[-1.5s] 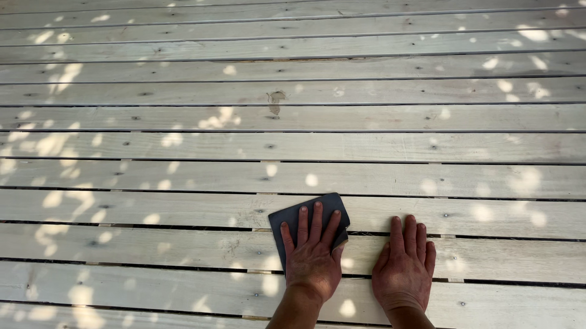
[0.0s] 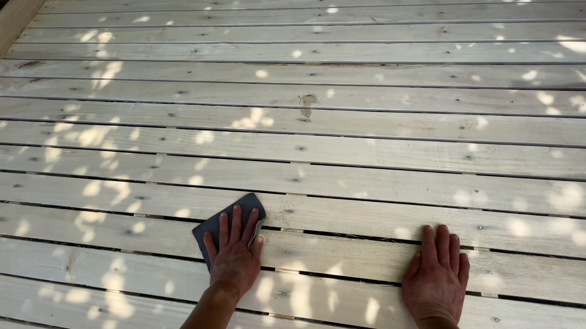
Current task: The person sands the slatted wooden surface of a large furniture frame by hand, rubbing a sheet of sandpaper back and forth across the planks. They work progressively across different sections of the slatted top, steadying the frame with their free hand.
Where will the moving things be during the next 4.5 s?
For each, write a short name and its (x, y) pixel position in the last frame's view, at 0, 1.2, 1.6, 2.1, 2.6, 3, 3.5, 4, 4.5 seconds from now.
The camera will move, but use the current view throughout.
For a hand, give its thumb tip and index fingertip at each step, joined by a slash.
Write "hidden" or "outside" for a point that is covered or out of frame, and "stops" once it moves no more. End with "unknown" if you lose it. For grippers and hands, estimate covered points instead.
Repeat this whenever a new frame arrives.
dark gray sandpaper sheet: (230, 228) (215, 241) (193, 216) (174, 211) (145, 219) (151, 260) (200, 276) (250, 285) (304, 309)
left hand: (258, 237)/(252, 211) (249, 245)/(239, 216) (221, 221)/(215, 197) (204, 217)/(198, 194) (175, 220)/(170, 197) (183, 267)/(175, 236) (237, 279)/(221, 249) (281, 304)/(272, 262) (334, 307)/(323, 280)
right hand: (419, 252)/(430, 227) (358, 236)/(385, 212) (292, 235)/(312, 204) (253, 229)/(264, 197) (253, 229)/(263, 196) (255, 228)/(265, 196) (264, 227)/(265, 199) (292, 235)/(274, 211) (395, 250)/(393, 224)

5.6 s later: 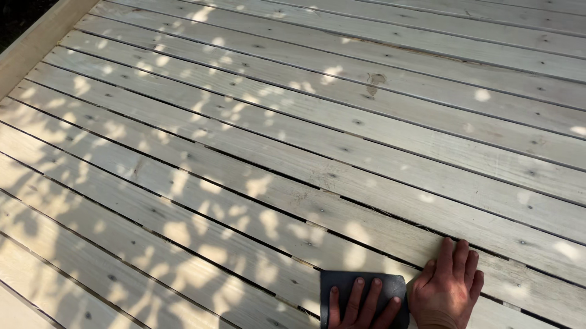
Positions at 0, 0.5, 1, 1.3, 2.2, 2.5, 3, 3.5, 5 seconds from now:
dark gray sandpaper sheet: (363, 302) (375, 300) (385, 280) (388, 281) (417, 328) (393, 240) (357, 254) (416, 303) outside
left hand: (395, 307)/(398, 288) (414, 320)/(413, 279) (424, 308)/(416, 265) (414, 311)/(418, 271) outside/(459, 316) (423, 268)/(423, 232) (384, 279)/(384, 245) outside/(461, 303) outside
right hand: (432, 262)/(451, 239) (452, 284)/(447, 250) (476, 290)/(482, 259) (475, 289)/(482, 258) (476, 295)/(481, 264) (478, 298)/(480, 263) (478, 298)/(482, 266) (493, 310)/(486, 277) outside

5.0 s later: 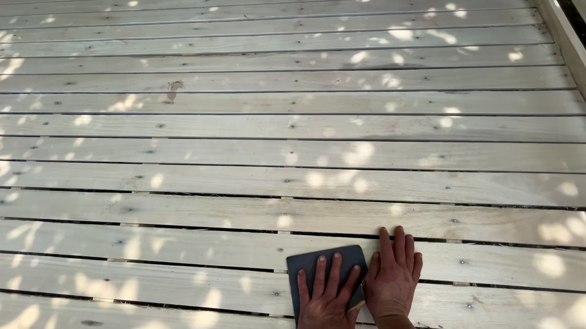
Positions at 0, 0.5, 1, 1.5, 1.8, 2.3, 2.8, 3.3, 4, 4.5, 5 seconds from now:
dark gray sandpaper sheet: (328, 283) (363, 243) (401, 255) (385, 202) (414, 287) (388, 284) (377, 271) (407, 254) (469, 262) (475, 271) (465, 273)
left hand: (363, 290)/(356, 259) (339, 231)/(351, 228) (331, 238)/(310, 210) (333, 248)/(311, 219) (334, 248)/(313, 221) (323, 252)/(313, 221) (320, 258)/(312, 224) (320, 250)/(310, 219) (365, 250)/(339, 223) (395, 257)/(373, 224) (393, 256)/(372, 223)
right hand: (377, 251)/(386, 228) (414, 254)/(383, 245) (383, 286)/(380, 248) (360, 230)/(357, 196) (380, 302)/(382, 290) (359, 299)/(355, 278) (350, 293)/(339, 262) (378, 277)/(374, 247) (435, 273)/(432, 247) (436, 286)/(436, 260) (430, 289)/(426, 258)

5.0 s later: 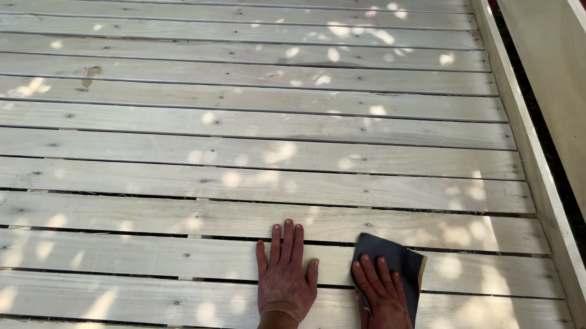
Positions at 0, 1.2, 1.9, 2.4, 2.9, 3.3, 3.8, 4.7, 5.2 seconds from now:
dark gray sandpaper sheet: (389, 272) (380, 211) (433, 211) (395, 225) (395, 203) (439, 178) (491, 186) (477, 262) (440, 285)
left hand: (316, 258)/(296, 224) (316, 255)/(297, 222) (302, 257)/(287, 223) (330, 239)/(303, 215) (335, 243)/(311, 215) (335, 245)/(310, 216) (336, 243)/(310, 213) (326, 241)/(303, 212) (326, 241)/(303, 212)
right hand: (357, 288)/(356, 258) (350, 224)/(349, 203) (404, 228)/(399, 205) (376, 255)/(367, 230) (377, 229)/(369, 204) (401, 187)/(407, 163) (449, 183)/(454, 165) (443, 279)/(441, 252) (415, 311)/(409, 281)

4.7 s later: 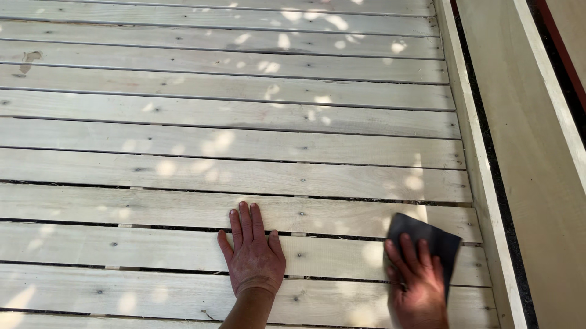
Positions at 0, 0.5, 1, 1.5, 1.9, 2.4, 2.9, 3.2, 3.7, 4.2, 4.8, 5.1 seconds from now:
dark gray sandpaper sheet: (422, 251) (384, 274) (375, 295) (332, 309) (358, 321) outside outside (393, 313) (361, 290) (313, 295) (274, 280) (424, 301)
left hand: (273, 231)/(252, 202) (273, 230)/(252, 202) (272, 227)/(252, 200) (273, 224)/(252, 198) (287, 237)/(273, 205) (280, 263)/(275, 230) (258, 286)/(249, 252) (253, 293)/(249, 255) (247, 292)/(247, 257) (244, 291)/(246, 257) (215, 287)/(218, 249) (193, 272)/(184, 235)
right hand: (390, 268)/(389, 242) (360, 300)/(355, 270) (351, 326)/(346, 294) outside/(306, 307) outside/(332, 314) outside/(369, 305) outside/(409, 308) outside/(362, 298) (341, 322)/(331, 287) outside/(282, 299) (255, 313)/(250, 277) (381, 284)/(396, 261)

